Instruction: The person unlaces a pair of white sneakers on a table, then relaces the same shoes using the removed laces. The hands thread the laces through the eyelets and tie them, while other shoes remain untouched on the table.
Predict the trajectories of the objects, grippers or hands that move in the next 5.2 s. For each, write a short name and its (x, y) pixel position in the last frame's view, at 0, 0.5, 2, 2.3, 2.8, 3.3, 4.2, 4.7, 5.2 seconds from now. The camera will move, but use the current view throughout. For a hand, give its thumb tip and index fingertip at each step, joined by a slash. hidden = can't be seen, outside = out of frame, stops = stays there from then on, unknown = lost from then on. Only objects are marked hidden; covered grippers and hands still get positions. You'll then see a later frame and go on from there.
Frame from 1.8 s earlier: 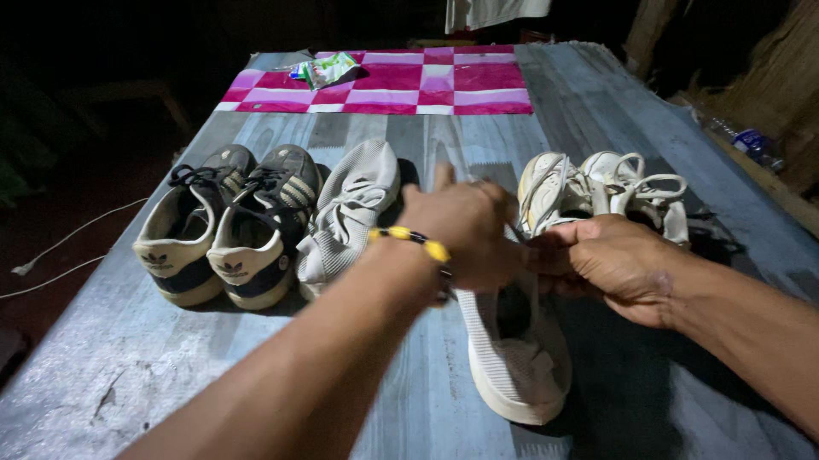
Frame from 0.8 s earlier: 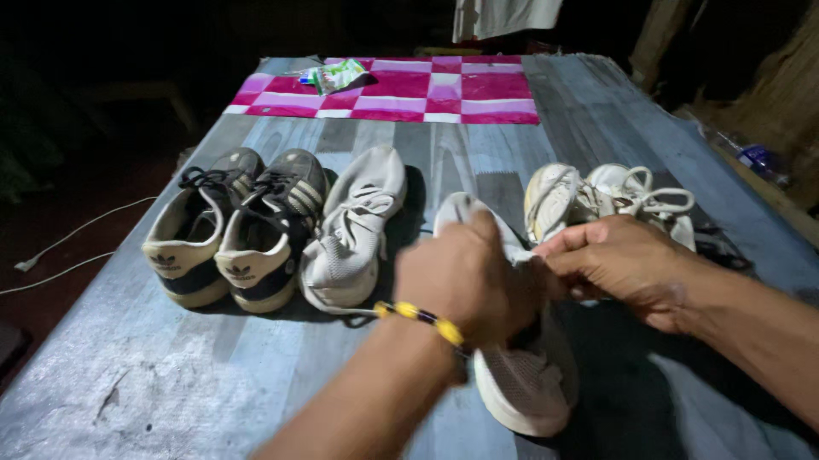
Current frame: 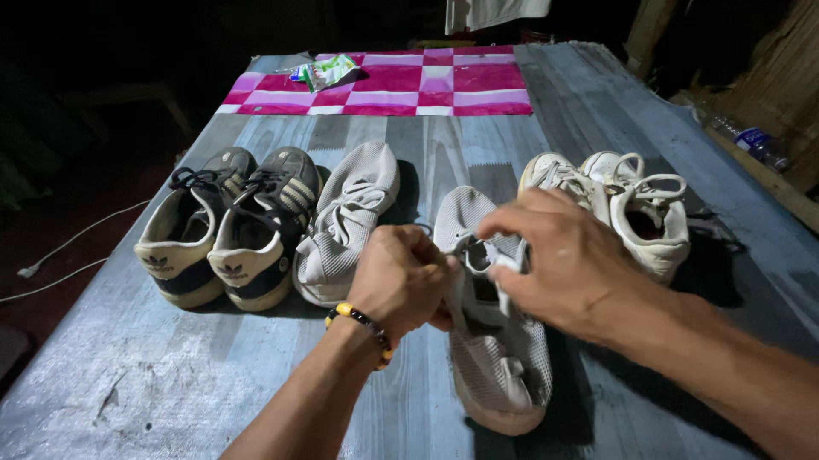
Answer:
light grey mesh sneaker: (491, 309) (488, 309) (495, 312) (495, 311) (498, 321) (494, 312) (495, 312) (494, 313) (513, 317)
white shoelace: (468, 243) (477, 241) (573, 215) (503, 273) (536, 293) (496, 261) (435, 232) (409, 272) (514, 263)
left hand: (456, 258)/(447, 275) (453, 257)/(442, 273) (452, 260)/(444, 276) (453, 257)/(444, 271) (526, 265)/(517, 247) (470, 223)/(457, 238) (334, 149)/(332, 159) (310, 209)/(285, 210) (505, 295)/(480, 286)
right hand: (490, 275)/(490, 244) (496, 237)/(493, 252) (731, 36)/(764, 94) (536, 276)/(544, 280) (529, 264)/(518, 274) (522, 253)/(527, 266) (527, 251)/(530, 268) (517, 256)/(523, 276) (524, 255)/(528, 256)

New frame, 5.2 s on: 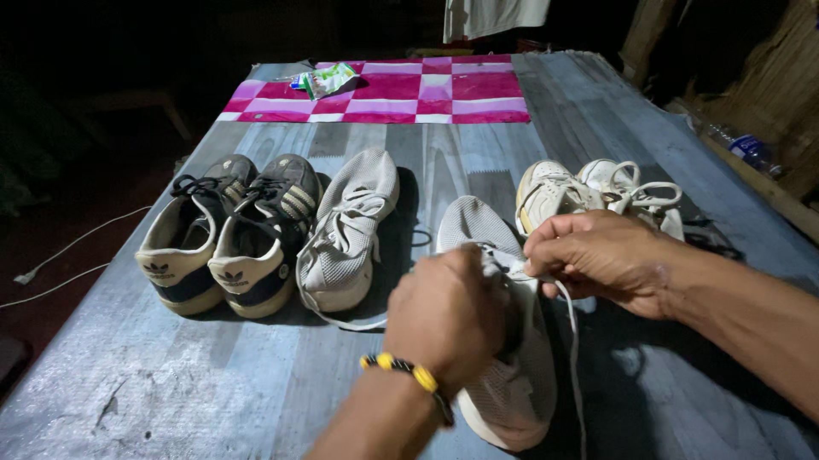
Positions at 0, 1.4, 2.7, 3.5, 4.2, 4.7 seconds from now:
light grey mesh sneaker: (512, 322) (497, 328) (501, 314) (495, 286) stops
white shoelace: (512, 268) (525, 334) (430, 279) (442, 211) (406, 255) (359, 226)
left hand: (503, 300)/(478, 291) (478, 270)/(473, 251) (472, 202)/(465, 219) (415, 160)/(413, 153) (341, 201)/(350, 218) (217, 202)/(240, 247)
right hand: (522, 260)/(526, 261) (505, 305)/(523, 307) (495, 273)/(511, 252) (511, 265)/(533, 273) (500, 280)/(533, 291) (490, 277)/(522, 290)

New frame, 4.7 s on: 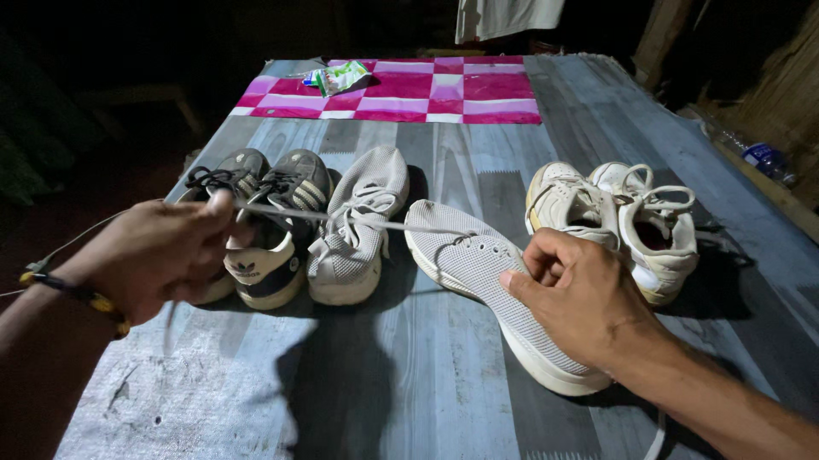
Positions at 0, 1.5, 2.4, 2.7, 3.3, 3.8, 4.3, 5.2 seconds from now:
light grey mesh sneaker: (502, 291) (500, 304) (483, 316) (472, 318) (472, 317) (470, 316) (471, 317) (463, 317)
white shoelace: (371, 224) (454, 243) (459, 245) (459, 243) (483, 243) (501, 224) (501, 226) (456, 246)
left hand: (234, 196)/(254, 242) (491, 278)/(473, 273) (401, 246)/(406, 243) (452, 304)/(447, 302) (447, 284)/(438, 284) (460, 288)/(448, 295) (458, 297)/(456, 281) (420, 295)/(433, 285)
right hand: (501, 277)/(533, 291) (533, 190)/(496, 181) (485, 251)/(492, 269) (480, 234)/(482, 261) (512, 182)/(497, 180) (603, 117)/(575, 116) (598, 127)/(598, 89) (501, 257)/(513, 259)

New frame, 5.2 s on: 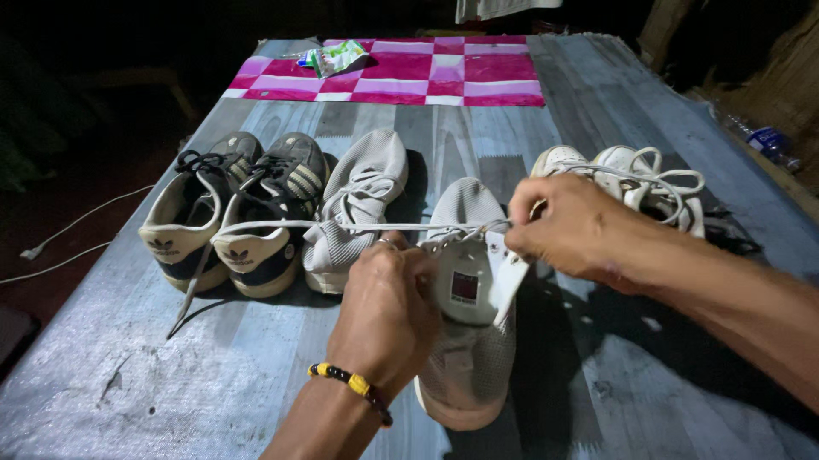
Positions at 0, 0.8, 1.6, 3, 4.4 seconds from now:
light grey mesh sneaker: (467, 303) (481, 311) (497, 308) (515, 299) (514, 299)
white shoelace: (461, 230) (471, 236) (484, 232) (462, 230) (455, 224)
left hand: (422, 280)/(436, 270) (451, 242)/(445, 245) (464, 229)/(461, 248) (403, 209)/(409, 214) (398, 182)/(407, 208)
right hand: (507, 242)/(519, 243) (474, 266)/(494, 276) (489, 270)/(505, 279) (498, 261)/(514, 254) (491, 260)/(507, 256)

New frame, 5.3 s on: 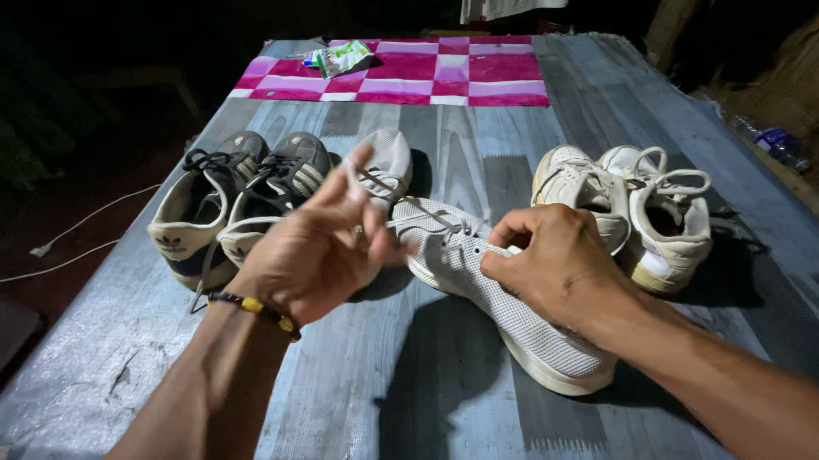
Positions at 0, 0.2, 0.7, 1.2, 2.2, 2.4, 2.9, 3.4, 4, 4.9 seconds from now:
light grey mesh sneaker: (504, 299) (503, 301) (507, 298) (516, 316) (509, 320) stops
white shoelace: (422, 224) (406, 239) (367, 247) (359, 252) (359, 252) (359, 252) (379, 265) (393, 266) (484, 245) (510, 238)
left hand: (354, 188)/(369, 181) (374, 249)/(374, 279) (287, 268)/(293, 281) (524, 231)/(446, 255) (476, 261)/(494, 219) (480, 241)/(478, 235) (506, 280)/(496, 285) (506, 304)/(493, 289) (498, 315)/(490, 288) (489, 313)/(480, 294)
right hand: (482, 258)/(495, 253) (486, 259)/(501, 257) (483, 255)/(501, 252) (527, 257)/(497, 247) (528, 252)/(541, 231) (525, 255)/(535, 232) (490, 238)/(502, 253) (478, 233)/(493, 252) (474, 183)/(490, 196) (614, 123)/(604, 153)

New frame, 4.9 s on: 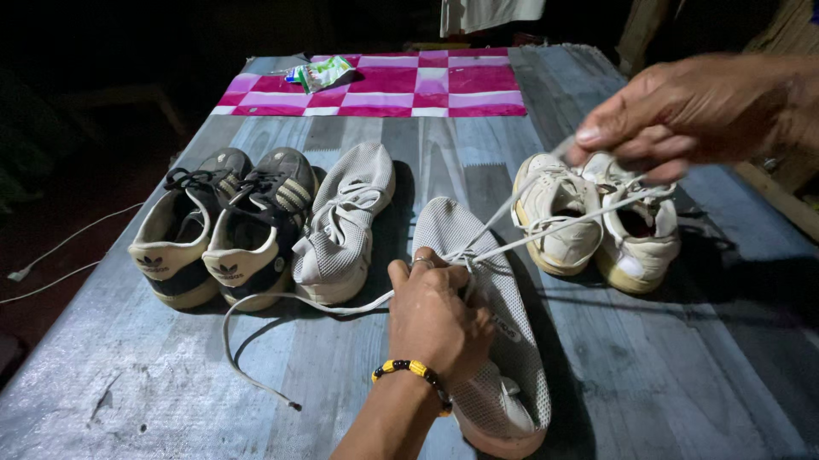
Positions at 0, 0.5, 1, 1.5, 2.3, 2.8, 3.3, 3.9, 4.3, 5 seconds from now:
light grey mesh sneaker: (496, 327) (496, 328) (482, 331) (481, 332) (466, 327) (464, 331) (456, 329) (458, 332) (485, 334) (485, 334)
white shoelace: (493, 243) (507, 244) (429, 274) (428, 260) (423, 304) (430, 267) (402, 248) (302, 80) (368, 100) (509, 141)
left hand: (477, 318)/(467, 299) (486, 311)/(462, 296) (441, 289)/(423, 286) (424, 285)/(421, 276) (429, 249)/(438, 241) (403, 271)/(420, 253) (362, 201)/(341, 215) (379, 154)/(365, 161) (451, 84)/(436, 97) (385, 223)/(390, 230)
right hand: (590, 129)/(583, 158) (598, 111)/(590, 87) (428, 255)/(451, 291) (444, 277)/(462, 288) (437, 297)/(446, 301) (444, 296)/(457, 303) (456, 297)/(465, 294) (451, 300)/(462, 312) (398, 238)/(428, 182) (620, 74)/(587, 98)

